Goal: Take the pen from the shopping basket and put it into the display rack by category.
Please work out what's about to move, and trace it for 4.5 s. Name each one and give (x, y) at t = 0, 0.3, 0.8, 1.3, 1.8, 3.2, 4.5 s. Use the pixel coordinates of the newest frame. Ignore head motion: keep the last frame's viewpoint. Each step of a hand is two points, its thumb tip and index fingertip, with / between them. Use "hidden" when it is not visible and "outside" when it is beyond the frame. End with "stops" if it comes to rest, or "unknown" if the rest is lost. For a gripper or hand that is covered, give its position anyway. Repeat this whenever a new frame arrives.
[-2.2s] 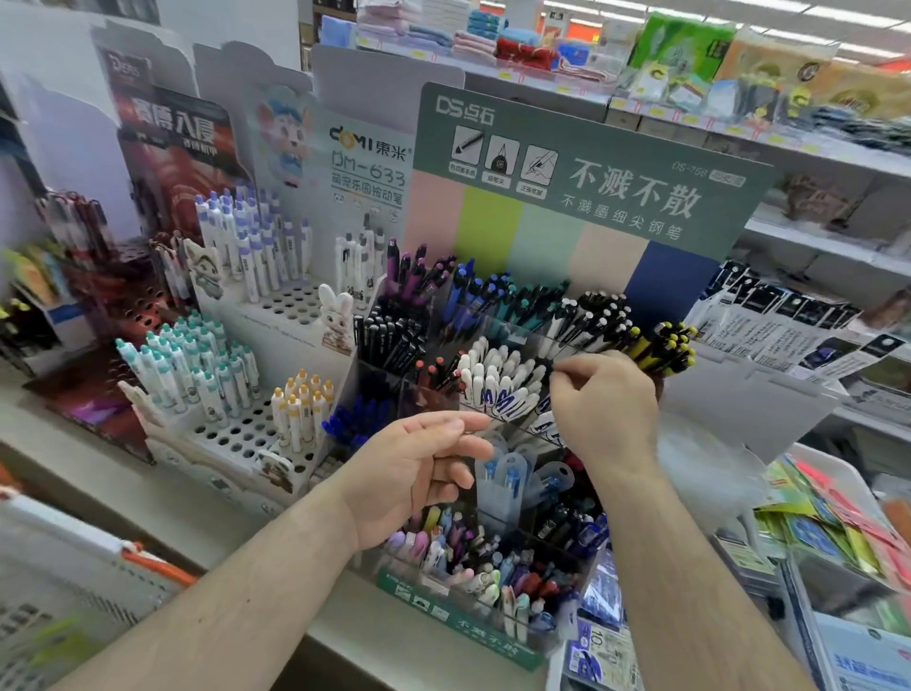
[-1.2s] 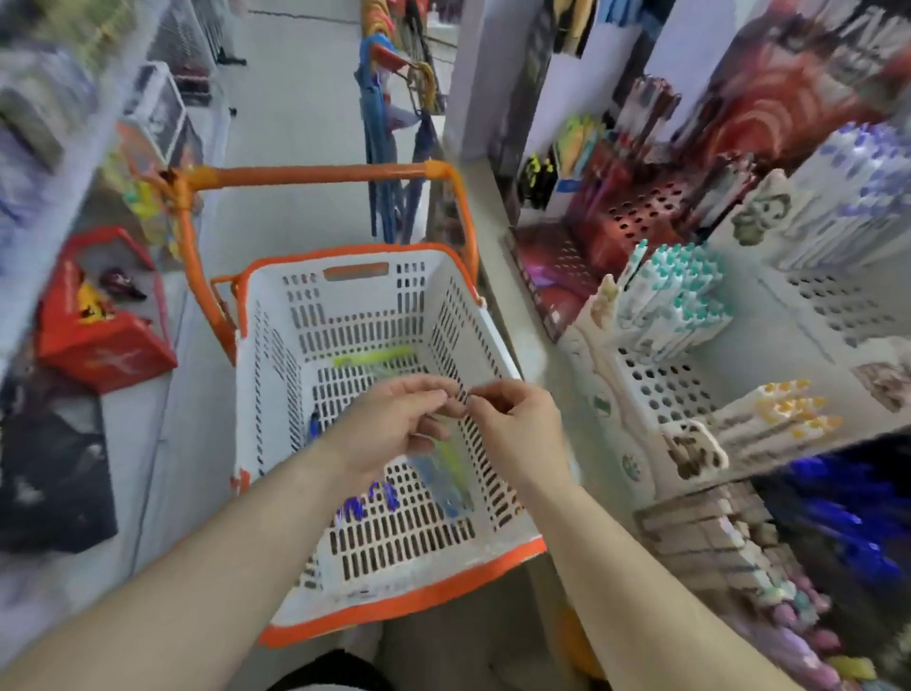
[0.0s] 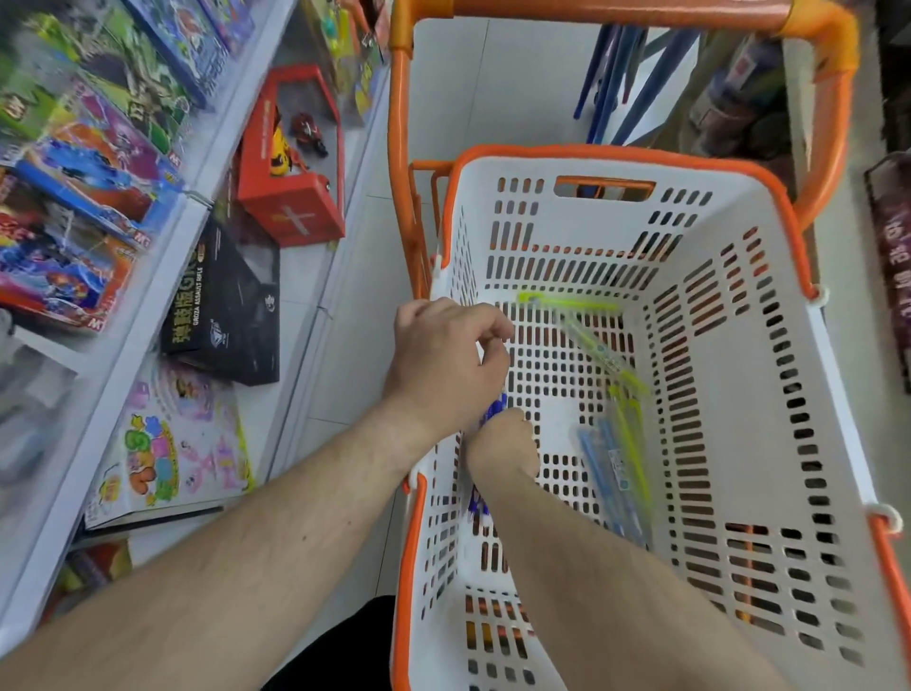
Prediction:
bunch of mostly blue pens: (487, 435) (485, 442) (667, 513) hidden hidden hidden hidden
teal and black pen: hidden hidden (639, 410) outside hidden hidden hidden
left hand: (497, 330)/(511, 329) (499, 337)/(514, 335) (633, 384)/(651, 414) outside unknown
right hand: (480, 430)/(505, 423) (481, 452)/(498, 450) (600, 437)/(609, 427) outside unknown

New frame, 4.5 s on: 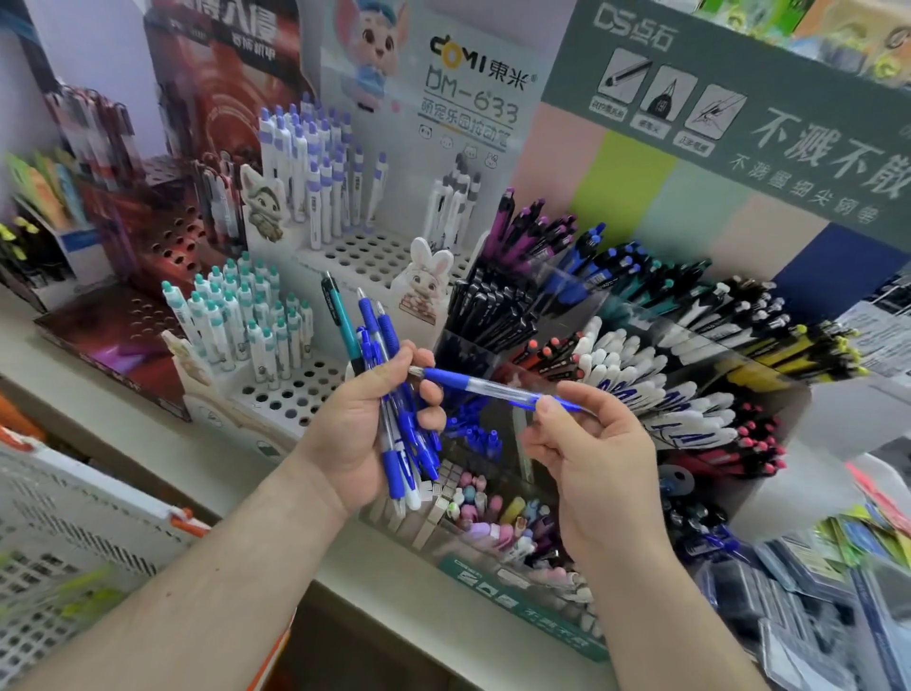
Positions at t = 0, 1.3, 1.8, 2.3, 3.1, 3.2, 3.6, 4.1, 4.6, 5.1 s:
bunch of mostly blue pens: (390, 406) (413, 441) (399, 429) (409, 429) (396, 431) (397, 436) (408, 446) (425, 463) (393, 428) (392, 431)
blue pen: hidden hidden (522, 399) (486, 424) (541, 379) (516, 387) hidden hidden hidden hidden
blue pen: hidden hidden hidden (423, 372) (412, 383) (413, 387) (424, 399) (456, 414) (482, 424) (498, 395)
teal and black pen: (353, 349) (388, 375) (363, 371) (381, 365) (374, 371) (375, 374) (390, 384) (412, 391) (372, 362) (368, 363)
left hand: (418, 353)/(429, 360) (455, 420)/(474, 404) (431, 389)/(445, 385) (452, 383)/(455, 396) (437, 400)/(449, 404) (438, 405)/(451, 407) (448, 412)/(463, 418) (460, 402)/(484, 434) (422, 374)/(448, 392) (431, 391)/(441, 392)
right hand: (541, 399)/(549, 385) (490, 381)/(468, 385) (514, 359)/(501, 366) (478, 423)/(460, 411) (566, 362)/(570, 330) (539, 370)/(539, 340) (494, 401)/(472, 389) (462, 377)/(454, 410) (466, 415)/(452, 415) (551, 387)/(547, 382)

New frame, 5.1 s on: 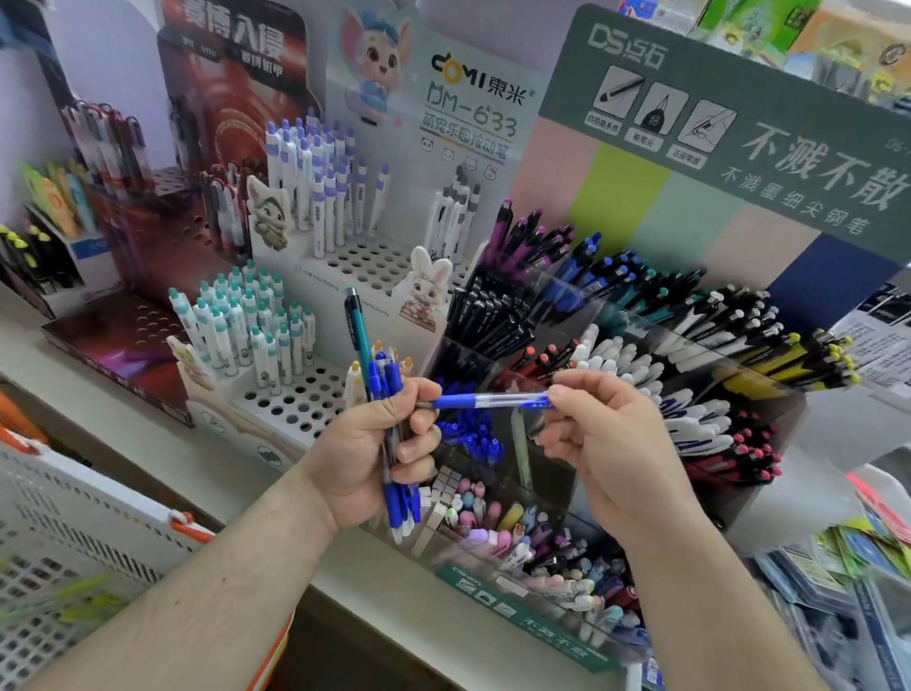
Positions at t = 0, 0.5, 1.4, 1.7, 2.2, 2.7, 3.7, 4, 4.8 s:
bunch of mostly blue pens: (390, 435) (386, 433) (407, 444) (421, 459) (385, 432) (399, 441) (404, 440) (406, 443) (399, 413)
blue pen: (495, 400) (523, 394) hidden hidden hidden hidden hidden hidden hidden
blue pen: hidden hidden hidden (437, 459) (508, 446) (510, 472) (536, 424) hidden hidden
white pen with blue clip: hidden hidden hidden hidden hidden (409, 469) (415, 461) (418, 468) (442, 426)
teal and black pen: (367, 368) (364, 373) (391, 381) (426, 391) (382, 372) (383, 379) (380, 379) (386, 383) (363, 362)
blue pen: hidden hidden hidden hidden (390, 442) (396, 462) (404, 451) (408, 457) (411, 431)
left hand: (428, 395)/(438, 397) (420, 389)/(441, 396) (444, 401)/(470, 407) (477, 433)/(470, 455) (431, 393)/(455, 399) (442, 406)/(468, 413) (441, 403)/(461, 400) (446, 408)/(467, 406) (424, 357)/(457, 363)
right hand: (547, 393)/(544, 388) (567, 372)/(561, 355) (486, 391)/(478, 386) (443, 393)/(440, 409) (478, 384)/(474, 389) (455, 424)/(474, 436) (555, 392)/(549, 379) (501, 425)/(490, 421) (470, 453)/(463, 464)

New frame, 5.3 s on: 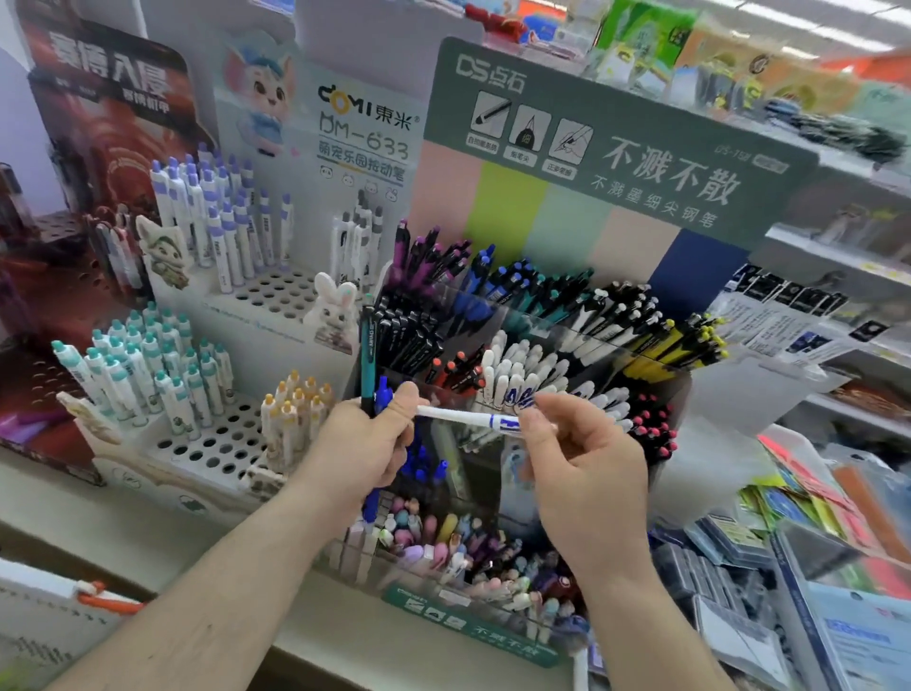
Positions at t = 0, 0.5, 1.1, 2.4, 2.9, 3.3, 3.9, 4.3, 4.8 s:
bunch of mostly blue pens: (374, 427) (449, 437) (449, 449) hidden hidden hidden hidden hidden hidden
white pen with blue clip: (477, 419) (667, 378) (575, 405) hidden hidden hidden hidden hidden hidden
teal and black pen: (367, 388) (450, 378) (457, 421) (644, 244) (556, 283) hidden hidden hidden hidden
blue pen: (376, 456) (450, 463) (443, 478) (471, 364) (474, 376) (494, 389) (457, 418) (464, 373) (453, 393)
left hand: (411, 384)/(426, 419) (492, 389)/(504, 426) (494, 436)/(498, 468) (492, 304)/(523, 304) (469, 293)/(536, 320) (496, 347)/(540, 343) (469, 378)/(502, 389) (387, 383)/(425, 376) (330, 389)/(371, 395)
right hand: (524, 409)/(520, 416) (743, 346)/(752, 348) (581, 363)/(581, 356) (709, 220)/(725, 198) (566, 257)/(553, 251) (553, 269)/(569, 264) (487, 337)/(491, 366) (536, 351)/(543, 345) (482, 365)/(479, 354)

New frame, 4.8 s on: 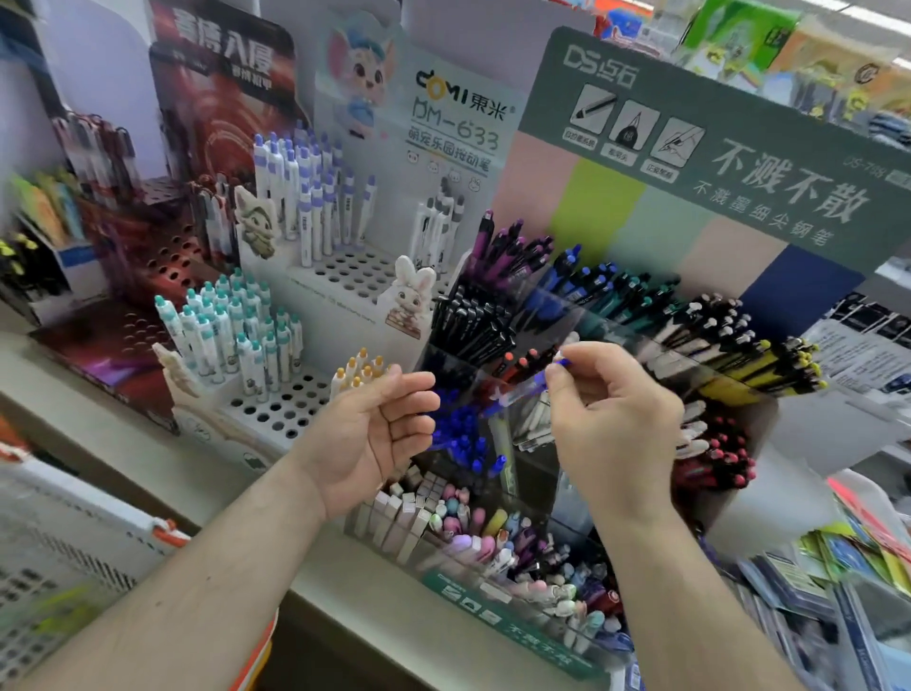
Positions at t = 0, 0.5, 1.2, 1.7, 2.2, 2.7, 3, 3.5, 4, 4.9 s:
bunch of pens in clear cases: (57, 606) (57, 606) (57, 606) (57, 606) (56, 665) outside outside outside outside (284, 457)
left hand: (404, 371)/(440, 381) (390, 400)/(422, 407) (249, 560)/(279, 551) outside outside/(152, 619) (34, 659)/(53, 622) outside/(12, 624) outside outside (335, 437)/(340, 441)
right hand: (557, 365)/(555, 353) (482, 424)/(469, 405) (233, 521)/(224, 535) (102, 582)/(90, 583) (24, 540)/(83, 485) (36, 520)/(101, 489) (34, 523)/(100, 489) (34, 523)/(96, 490) (33, 517)/(86, 482) (426, 490)/(405, 493)

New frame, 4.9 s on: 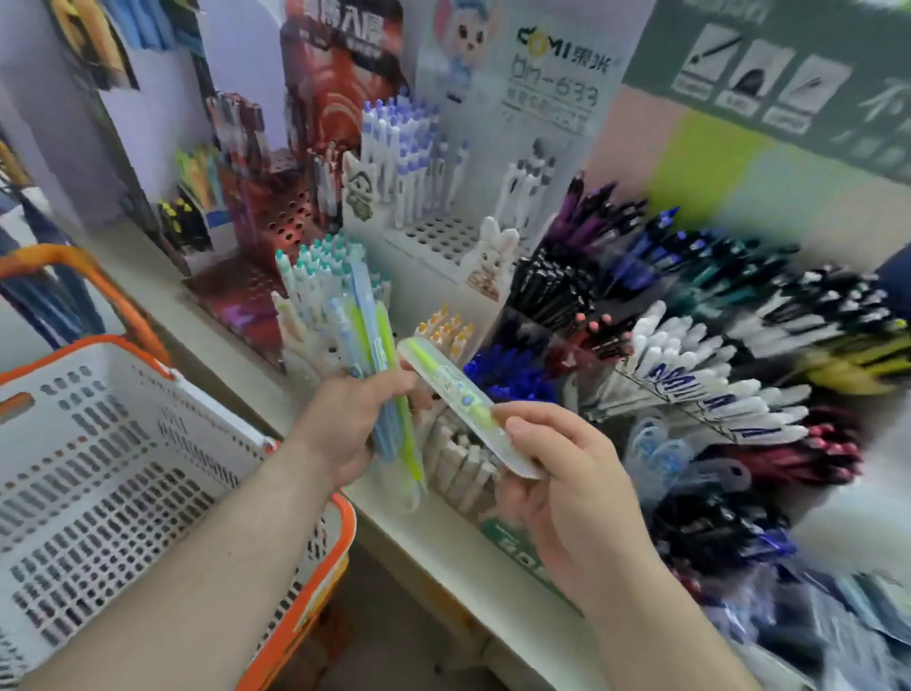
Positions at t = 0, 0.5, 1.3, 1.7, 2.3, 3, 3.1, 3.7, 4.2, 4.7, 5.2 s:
bunch of pens in clear cases: (377, 385) (596, 393) (586, 376) (578, 356) (536, 332) (552, 354) (555, 357) (588, 377) (607, 384) (635, 398) (665, 439)
green pen in clear case: (467, 405) (786, 417) (624, 430) (627, 421) (631, 404) (631, 404) hidden hidden hidden hidden hidden
green pen in clear case: (399, 399) (575, 402) (584, 388) (589, 371) (660, 353) (640, 424) (621, 429) (603, 439) hidden hidden hidden
blue pen in clear case: hidden hidden hidden hidden hidden hidden hidden (593, 359) (671, 381) (849, 422) (721, 480)
left hand: (419, 379)/(424, 383) (569, 383)/(593, 380) (593, 369)/(597, 362) (601, 351)/(599, 344) (555, 330)/(555, 325) (572, 360)/(575, 351) (578, 362)/(583, 354) (624, 406)/(615, 406) (627, 418)/(629, 413) (647, 408)/(646, 415) (673, 455)/(677, 449)
right hand: (497, 433)/(479, 429) (806, 367)/(780, 393) (632, 400)/(644, 410) (563, 425)/(596, 438) (739, 354)/(732, 345) (641, 382)/(640, 379) (616, 391)/(621, 397) (589, 319)/(599, 331) (721, 329)/(696, 337) outside (746, 446)/(730, 436)

